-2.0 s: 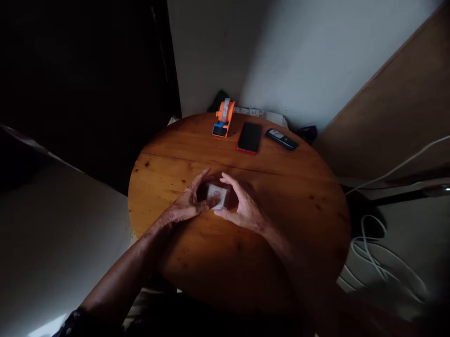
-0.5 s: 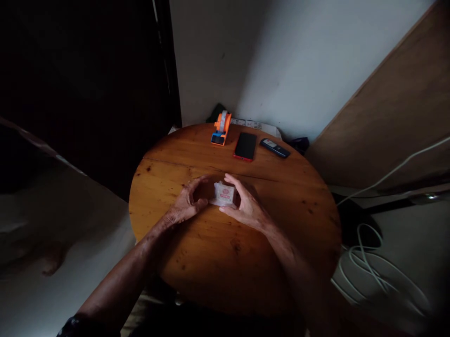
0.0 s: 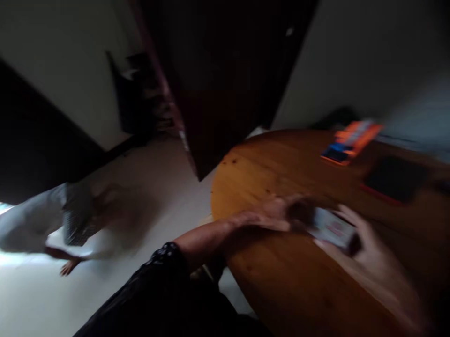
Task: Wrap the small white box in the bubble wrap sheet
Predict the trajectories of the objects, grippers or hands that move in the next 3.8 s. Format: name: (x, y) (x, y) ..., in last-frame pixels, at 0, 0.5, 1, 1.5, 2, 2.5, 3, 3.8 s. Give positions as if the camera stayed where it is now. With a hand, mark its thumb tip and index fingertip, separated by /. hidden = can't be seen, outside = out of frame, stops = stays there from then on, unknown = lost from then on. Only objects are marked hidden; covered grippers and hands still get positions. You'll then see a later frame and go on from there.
small white box with red logo: (334, 229) (334, 226) (341, 236) (353, 242) (355, 243) (356, 246) (348, 244) (338, 244)
bubble wrap sheet: (332, 229) (330, 226) (321, 235) (327, 236) (328, 240) (330, 243) (329, 241) (333, 240)
left hand: (310, 231)/(314, 198) (309, 230)/(311, 197) (331, 242)/(326, 197) (332, 241)/(325, 197) (325, 245)/(331, 201) (327, 248)/(335, 206) (323, 242)/(331, 206) (333, 250)/(334, 208)

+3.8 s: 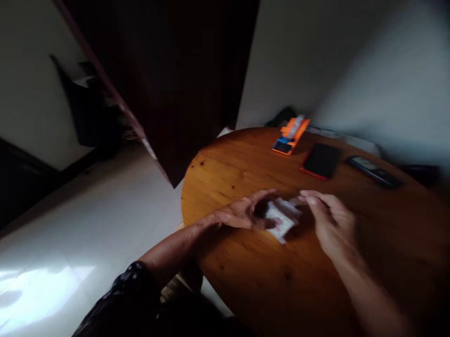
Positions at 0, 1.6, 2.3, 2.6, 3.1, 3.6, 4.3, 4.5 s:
small white box with red logo: (279, 222) (295, 232) (300, 232) (303, 232) (308, 232) stops
bubble wrap sheet: (282, 219) (282, 221) (285, 224) (282, 221) (291, 219) (291, 221) (287, 211) (290, 211)
left hand: (280, 228)/(280, 191) (267, 239)/(282, 218) (276, 219)/(279, 213) (270, 214)/(276, 202) (281, 212)/(270, 200) (269, 202)/(259, 205) (248, 189)/(246, 181) (263, 202)/(264, 186)
right hand: (307, 195)/(301, 194) (296, 206)/(302, 193) (302, 207)/(308, 209) (294, 210)/(295, 209) (308, 207)/(310, 197) (321, 202)/(319, 213) (339, 203)/(331, 200) (319, 205)/(307, 201)

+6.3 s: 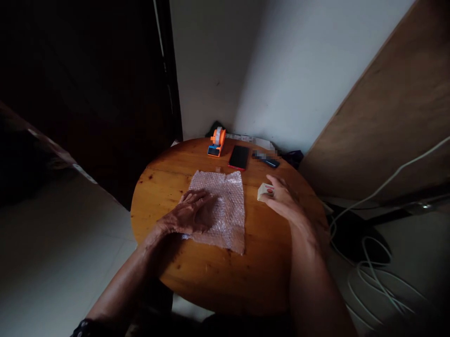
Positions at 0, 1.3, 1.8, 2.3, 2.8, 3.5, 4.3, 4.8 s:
small white box with red logo: (264, 193) (272, 192) (265, 184) (223, 198) (223, 197) (217, 203) stops
left hand: (206, 230)/(213, 197) (227, 238)/(232, 212) (226, 238)/(231, 211) (213, 216)/(219, 211) (205, 213)/(207, 199) (204, 216)/(207, 194) (208, 211)/(213, 187) (209, 212)/(215, 188)
right hand: (264, 193)/(263, 177) (239, 188)/(233, 182) (258, 186)/(262, 175) (226, 201)/(218, 184) (224, 205)/(219, 184) (223, 211)/(212, 194) (228, 212)/(217, 187) (223, 211)/(215, 190)

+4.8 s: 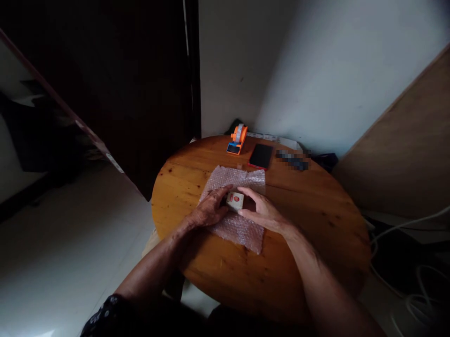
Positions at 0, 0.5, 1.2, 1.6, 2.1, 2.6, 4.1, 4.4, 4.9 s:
bubble wrap sheet: (234, 207) (234, 207) (234, 207) (234, 207) (234, 207) (232, 208) (240, 199) stops
left hand: (225, 210)/(233, 187) (223, 213)/(232, 187) (221, 208)/(229, 183) (214, 196)/(220, 188) (217, 209)/(226, 206) (211, 232)/(218, 234) (232, 194)/(226, 194) (230, 196)/(224, 194) (229, 197)/(231, 192)
right hand: (240, 210)/(233, 188) (241, 212)/(233, 189) (240, 208)/(237, 185) (239, 212)/(233, 188) (235, 207)/(231, 194) (237, 208)/(232, 192) (244, 195)/(246, 198) stops

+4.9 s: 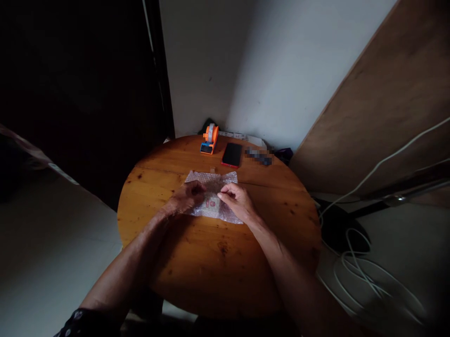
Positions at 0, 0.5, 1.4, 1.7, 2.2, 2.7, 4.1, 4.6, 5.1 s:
bubble wrap sheet: (212, 197) (211, 197) (208, 193) (206, 193) (205, 193) (216, 186) (223, 197) stops
left hand: (203, 199)/(205, 193) (214, 197)/(205, 199) (200, 189)/(198, 191) (187, 190)/(180, 186) (192, 202)/(189, 205) (209, 206)/(207, 206) (212, 208)/(217, 204) stops
right hand: (219, 194)/(221, 195) (218, 193)/(223, 195) (207, 212)/(207, 206) (207, 211)/(203, 202) (205, 212)/(202, 203) (206, 210)/(203, 187) (231, 197)/(237, 182) (234, 201)/(238, 190) (229, 201)/(232, 206)

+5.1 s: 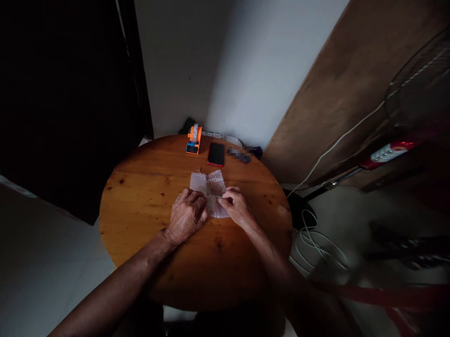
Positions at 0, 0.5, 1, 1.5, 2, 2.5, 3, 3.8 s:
left hand: (205, 207)/(208, 202) (205, 207)/(209, 202) (205, 207)/(213, 202) (203, 208)/(209, 191) (209, 201)/(204, 200) stops
right hand: (219, 199)/(222, 202) (218, 200)/(223, 204) (214, 196)/(216, 186) (210, 194)/(212, 180) (212, 204)/(202, 183) (212, 198)/(198, 182) (208, 190)/(211, 184) (207, 193)/(204, 194)

